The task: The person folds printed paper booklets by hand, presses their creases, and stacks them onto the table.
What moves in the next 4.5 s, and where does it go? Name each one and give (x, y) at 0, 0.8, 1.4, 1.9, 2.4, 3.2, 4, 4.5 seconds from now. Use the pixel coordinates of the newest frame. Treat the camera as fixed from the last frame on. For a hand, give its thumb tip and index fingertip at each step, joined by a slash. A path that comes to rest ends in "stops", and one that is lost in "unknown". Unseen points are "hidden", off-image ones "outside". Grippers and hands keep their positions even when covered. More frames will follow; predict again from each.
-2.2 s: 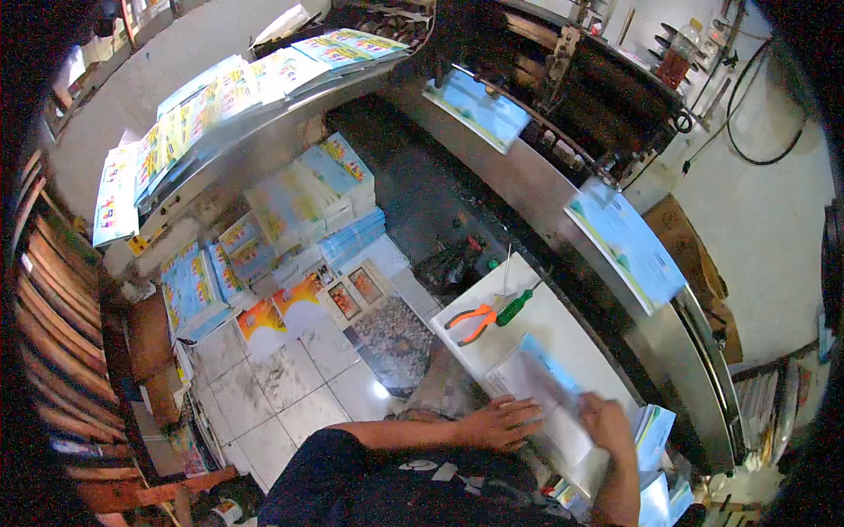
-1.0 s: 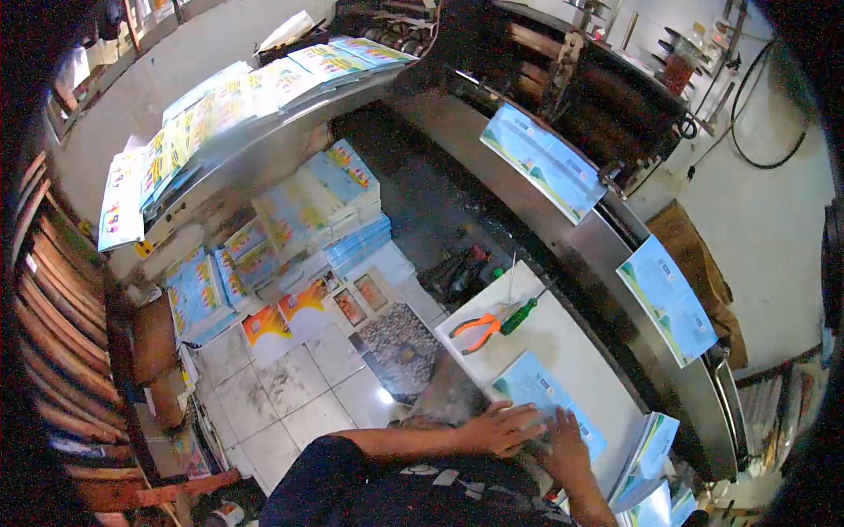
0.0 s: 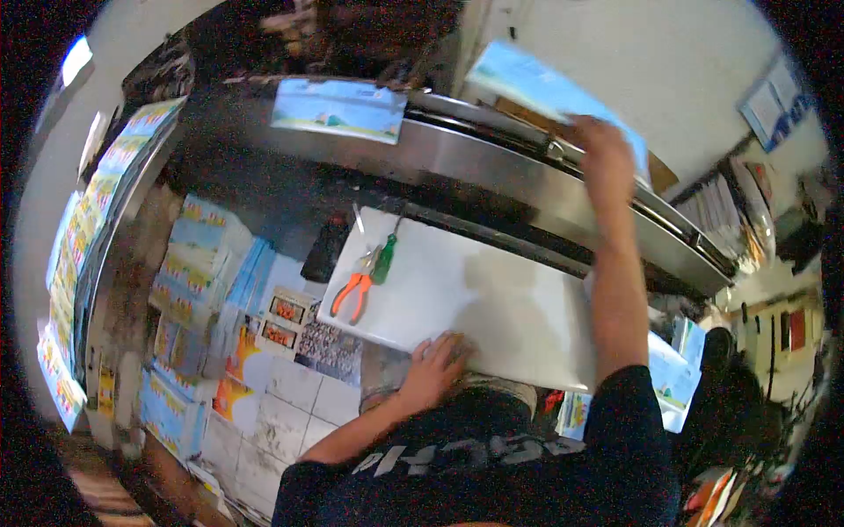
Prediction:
blue printed booklet: (561, 105) (533, 161) stops
stack of blue booklets: (670, 379) (652, 378) (664, 374) (641, 363) (501, 324) (484, 323) stops
blue printed booklet: hidden hidden hidden hidden (501, 321) (498, 294) (566, 109) (530, 157)
left hand: (462, 380)/(470, 349) (617, 375)/(613, 358) (628, 374)/(618, 349) (582, 363)/(572, 335) (447, 311)/(430, 286) (487, 375)/(490, 340) (476, 378)/(488, 344) (480, 375)/(483, 354)
right hand: (591, 141)/(579, 121) (684, 415)/(670, 416) (670, 389)/(661, 382) (647, 399)/(646, 379) (491, 383)/(500, 332) (514, 261)/(511, 253) (594, 151)/(578, 121) (500, 360)/(497, 317)

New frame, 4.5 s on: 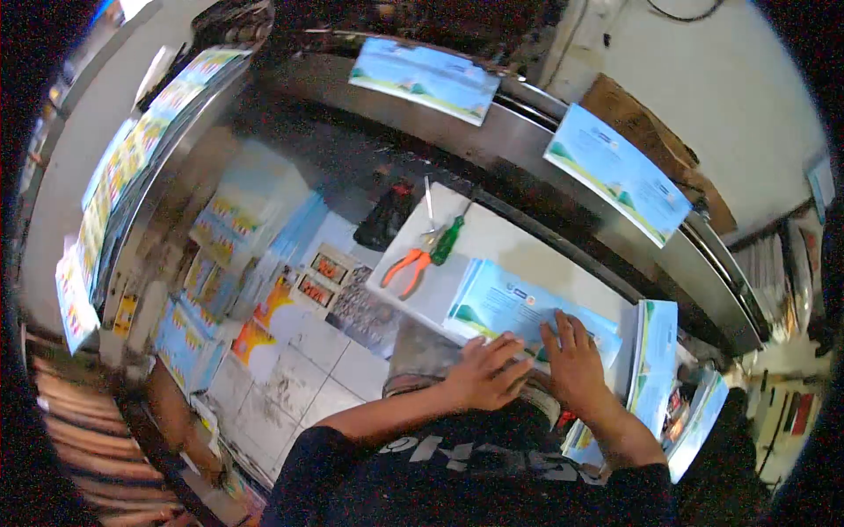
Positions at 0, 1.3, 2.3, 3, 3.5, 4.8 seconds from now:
blue printed booklet: (534, 319) (619, 158) (419, 77) (419, 77) (419, 77) hidden
blue printed booklet: hidden (536, 325) (527, 323) (549, 306) (614, 169) (614, 169)
blue printed booklet: hidden hidden hidden hidden (535, 328) (613, 157)
left hand: (519, 382)/(530, 362) (508, 371)/(527, 345) (512, 382)/(519, 368) (505, 379)/(522, 355) stops
right hand: (541, 370)/(550, 327) (658, 198)/(647, 173) (534, 379)/(537, 332) (589, 273)/(587, 260) (597, 236)/(602, 211) (622, 212)/(618, 195)

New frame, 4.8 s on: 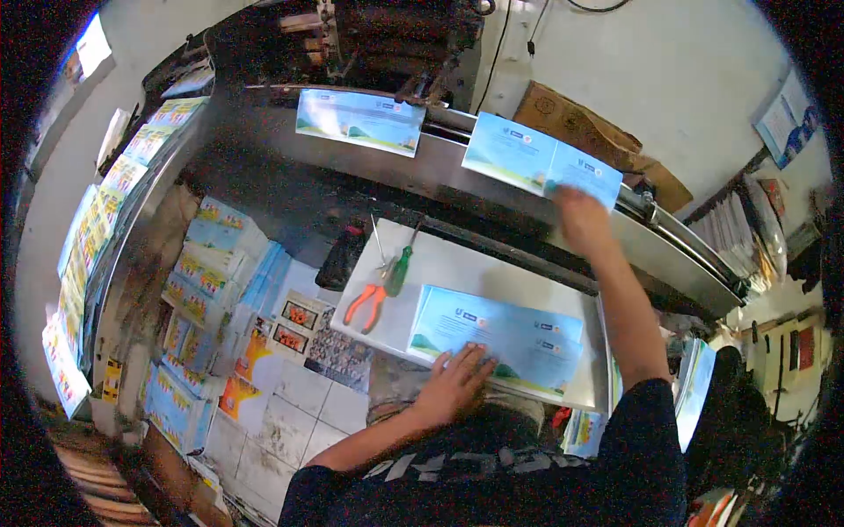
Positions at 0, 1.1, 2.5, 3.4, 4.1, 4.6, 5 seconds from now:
blue printed booklet: (542, 161) (355, 123) (355, 123) hidden hidden hidden hidden
blue printed booklet: (497, 341) (503, 316) (355, 120) (355, 120) hidden hidden hidden
blue printed booklet: hidden hidden (500, 308) (489, 332) (586, 93) (349, 121) (349, 121)
blue printed booklet: hidden hidden hidden hidden (494, 331) (494, 328) (496, 310)
right hand: (560, 210)/(554, 195) (541, 290)/(545, 280) (530, 262)/(525, 249) (510, 375)/(497, 340) (628, 167)/(613, 127) (514, 362)/(504, 319) (542, 287)/(539, 271)

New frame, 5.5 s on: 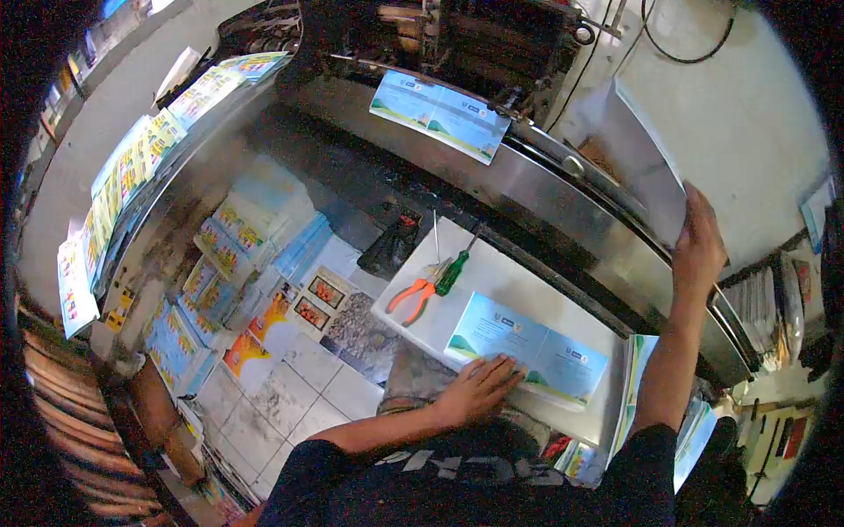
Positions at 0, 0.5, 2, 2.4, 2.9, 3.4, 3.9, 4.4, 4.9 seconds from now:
blue printed booklet: (636, 158) (598, 204) (598, 204) (598, 204) (598, 204) hidden hidden hidden hidden
blue printed booklet: (527, 350) (523, 345) (431, 115) (431, 115) (431, 115) (431, 115) (431, 115) (431, 115) hidden
blue printed booklet: hidden hidden (511, 352) (517, 349) (628, 174) (431, 115) stops
blue printed booklet: hidden hidden hidden hidden (520, 350) (520, 350) (510, 353) (604, 220) (305, 88)
right hand: (680, 222)/(677, 188) (532, 377)/(543, 327) (547, 362)/(554, 321) (570, 355)/(564, 332) (686, 230)/(685, 201) (570, 317)/(574, 294) (556, 356)/(552, 338) (668, 249)/(668, 227) (588, 283)/(583, 266)

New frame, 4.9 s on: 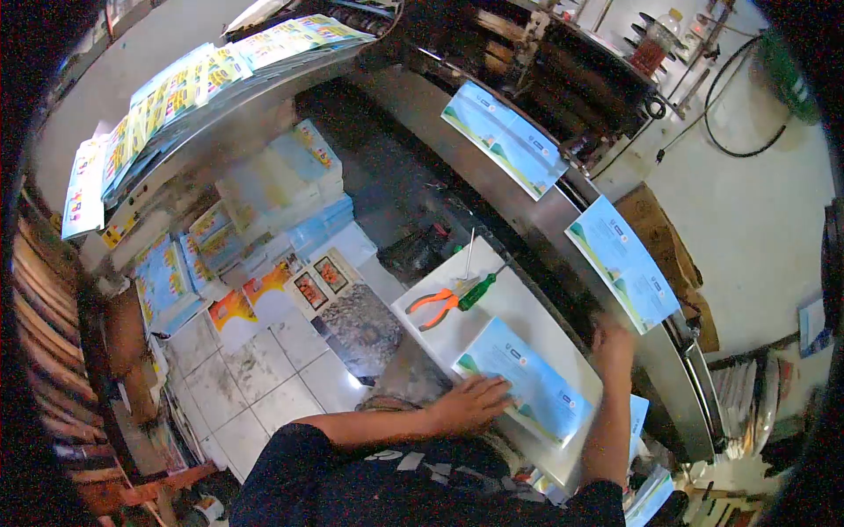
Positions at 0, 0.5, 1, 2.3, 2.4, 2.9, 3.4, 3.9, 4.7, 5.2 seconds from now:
blue printed booklet: (524, 379) (525, 379) (596, 304) (506, 140) (506, 140) (506, 140) (506, 140) (506, 140) hidden hidden
blue printed booklet: hidden hidden (524, 379) (537, 358) (564, 341) (507, 134) stops
blue printed booklet: hidden hidden hidden hidden (523, 378) (523, 378) (532, 369) (619, 297) (507, 141) (507, 141)
blue printed booklet: hidden hidden hidden hidden hidden hidden hidden (528, 379) (525, 374) (531, 362)
left hand: (488, 416)/(511, 398) (502, 420)/(522, 404) (488, 420)/(512, 396) (492, 416)/(512, 397) (492, 416)/(513, 396) (494, 415)/(517, 397) (502, 424)/(520, 403) (493, 418)/(515, 396) (507, 424)/(522, 406) (491, 417)/(511, 396)
right hand: (599, 332)/(599, 316) (559, 399)/(562, 380) (652, 319)/(655, 306) (582, 340)/(591, 328) (624, 326)/(630, 314) (609, 330)/(614, 318) (581, 377)/(583, 359) (675, 319)/(680, 306) (530, 412)/(536, 382) (576, 341)/(581, 329)

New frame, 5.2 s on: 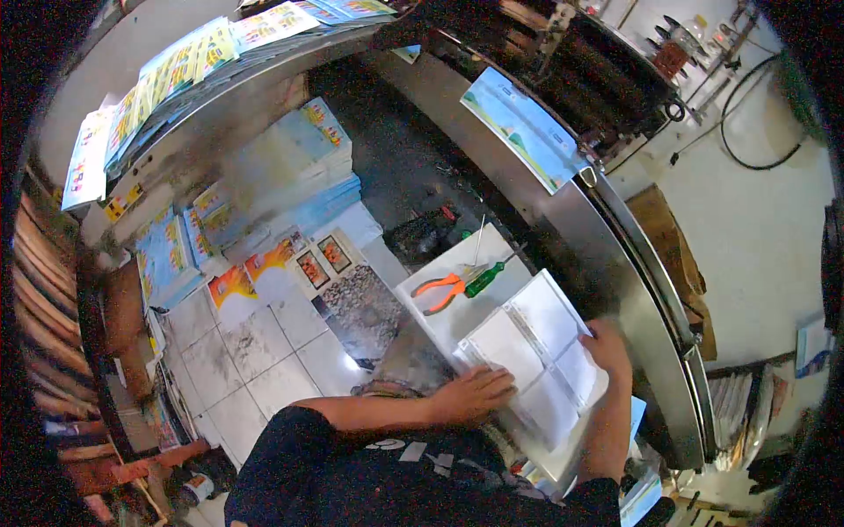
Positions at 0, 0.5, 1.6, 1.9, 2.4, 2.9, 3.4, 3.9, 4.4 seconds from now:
blue printed booklet: (533, 357) (672, 228) (519, 126) (519, 126) (519, 126) (519, 126) hidden hidden hidden
blue printed booklet: hidden (524, 374) (532, 354) (624, 293) (523, 125) stops
blue printed booklet: hidden hidden hidden (522, 375) (522, 375) (520, 371) (559, 337) (634, 267) (634, 267)
left hand: (488, 410)/(510, 390) (488, 412)/(514, 391) (490, 408)/(513, 385) (486, 416)/(511, 391) (493, 412)/(517, 389) (504, 420)/(523, 402) (489, 409)/(516, 391) (489, 412)/(515, 395) (497, 416)/(518, 400)
right hand: (579, 339)/(585, 326) (681, 297)/(687, 278) (579, 339)/(581, 327) (683, 321)/(683, 306) (572, 365)/(588, 343) (507, 420)/(528, 379) (625, 333)/(628, 325) (611, 329)/(615, 313) (572, 375)/(573, 359)

